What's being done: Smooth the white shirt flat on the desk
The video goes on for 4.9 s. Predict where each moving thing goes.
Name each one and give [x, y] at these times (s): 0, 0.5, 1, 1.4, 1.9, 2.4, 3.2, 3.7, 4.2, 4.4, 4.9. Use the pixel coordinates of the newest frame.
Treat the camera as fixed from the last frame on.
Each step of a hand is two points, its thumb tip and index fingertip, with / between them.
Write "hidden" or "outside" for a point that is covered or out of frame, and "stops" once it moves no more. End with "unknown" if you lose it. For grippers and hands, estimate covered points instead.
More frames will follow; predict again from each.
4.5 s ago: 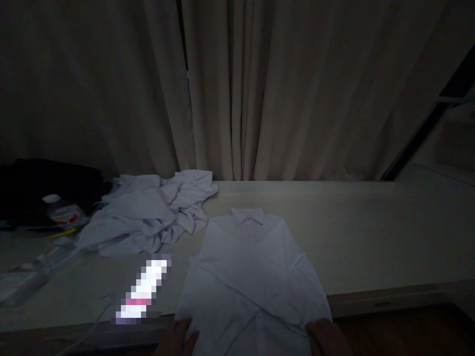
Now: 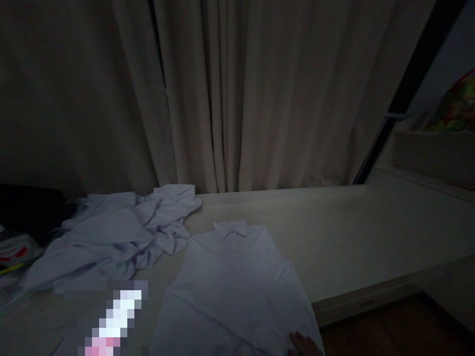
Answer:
white collared button-up shirt: hidden hidden [235, 275] [236, 263] [235, 265] [236, 266] [236, 265] [235, 264] [235, 263] stops

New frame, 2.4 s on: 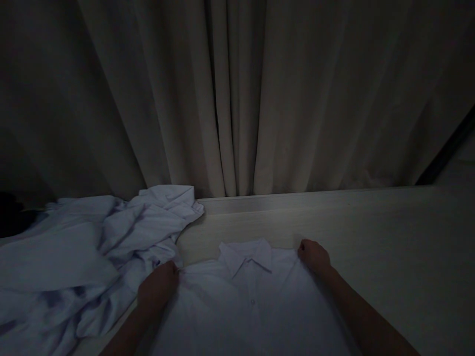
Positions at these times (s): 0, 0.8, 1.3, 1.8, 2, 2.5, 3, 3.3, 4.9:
left hand: [177, 271]/[177, 278] [228, 243]/[221, 250] [231, 241]/[222, 246] [230, 243]/[223, 245] [228, 243]/[226, 243] [224, 243]/[224, 247] stops
right hand: [302, 248]/[301, 251] [257, 242]/[263, 240] [264, 244]/[266, 233] [267, 240]/[268, 237] [267, 239]/[267, 239] [268, 239]/[269, 240] [269, 240]/[268, 245] [268, 239]/[269, 244] [270, 243]/[275, 247]

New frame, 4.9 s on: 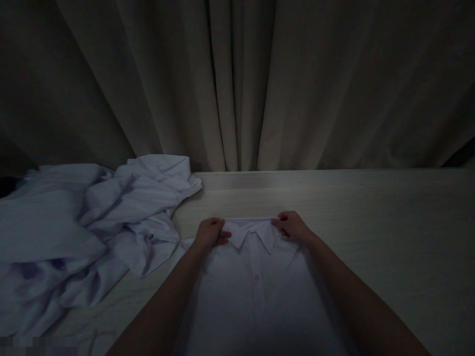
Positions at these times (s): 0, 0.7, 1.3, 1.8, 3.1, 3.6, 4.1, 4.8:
right hand: [273, 221]/[279, 226] [272, 221]/[278, 223] [271, 223]/[276, 227] [273, 220]/[276, 224] [259, 231]/[262, 217] stops

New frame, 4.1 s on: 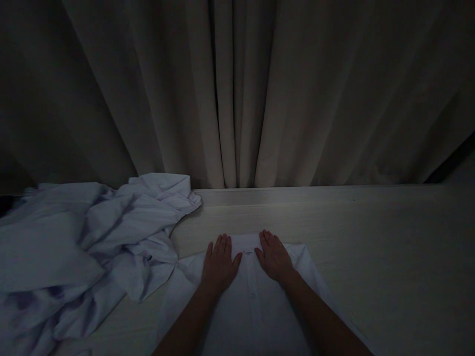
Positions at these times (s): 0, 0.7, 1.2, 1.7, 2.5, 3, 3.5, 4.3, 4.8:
white collared button-up shirt: [254, 317] [254, 319] [253, 320] [255, 321] [254, 319] [253, 318] [253, 314] [252, 299] [253, 303]
left hand: [240, 253]/[230, 237] [241, 252]/[231, 236] [238, 265]/[240, 259] [237, 268]/[240, 259] [226, 252]/[224, 243] [227, 253]/[226, 240] [231, 237]/[226, 239] [225, 234]/[225, 238] [217, 238]/[220, 237]
right hand: [256, 248]/[261, 233] [256, 247]/[260, 232] [248, 252]/[247, 253] [248, 248]/[251, 243] [260, 242]/[259, 240] [261, 242]/[259, 237] [259, 234]/[259, 235] [263, 232]/[262, 233] [268, 233]/[264, 234]

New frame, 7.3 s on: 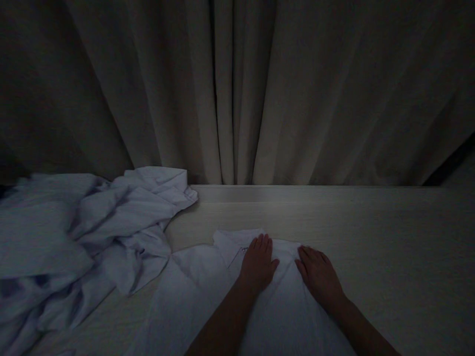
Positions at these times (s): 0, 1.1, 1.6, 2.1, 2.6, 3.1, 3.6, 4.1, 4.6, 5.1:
white collared button-up shirt: [251, 319] [249, 320] [241, 316] [239, 315] [240, 318] [240, 319] [242, 323] [243, 324] [249, 324] [250, 321]
left hand: [279, 258]/[272, 239] [203, 271]/[197, 255] [172, 255]/[171, 261] [166, 259]/[167, 265] [170, 253]/[173, 255] [183, 278]/[189, 265] [168, 261]/[176, 256] [171, 253]/[171, 258] [187, 264]/[184, 262] [200, 268]/[198, 261]
right hand: [299, 261]/[298, 250] [300, 261]/[299, 250] [233, 251]/[226, 245] [219, 249]/[218, 248] [221, 248]/[219, 239] [222, 249]/[216, 239] [242, 256]/[235, 246] [190, 328]/[184, 304] [282, 256]/[277, 244] [309, 246]/[305, 237]

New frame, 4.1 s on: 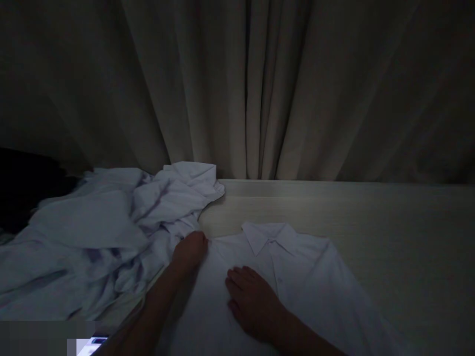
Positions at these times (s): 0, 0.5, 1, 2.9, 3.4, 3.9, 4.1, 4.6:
white collared button-up shirt: [276, 308] [282, 308] [282, 306] [280, 319] [276, 322] [287, 345] [284, 335] [282, 326]
left hand: [206, 238]/[205, 243] [221, 249]/[217, 248] [233, 253]/[230, 248] unknown
right hand: [230, 303]/[223, 283] [311, 249]/[305, 237] [338, 241]/[333, 232] [407, 330]/[395, 322] [400, 353]/[380, 333] outside/[387, 333] outside/[389, 330] [412, 338]/[405, 338]

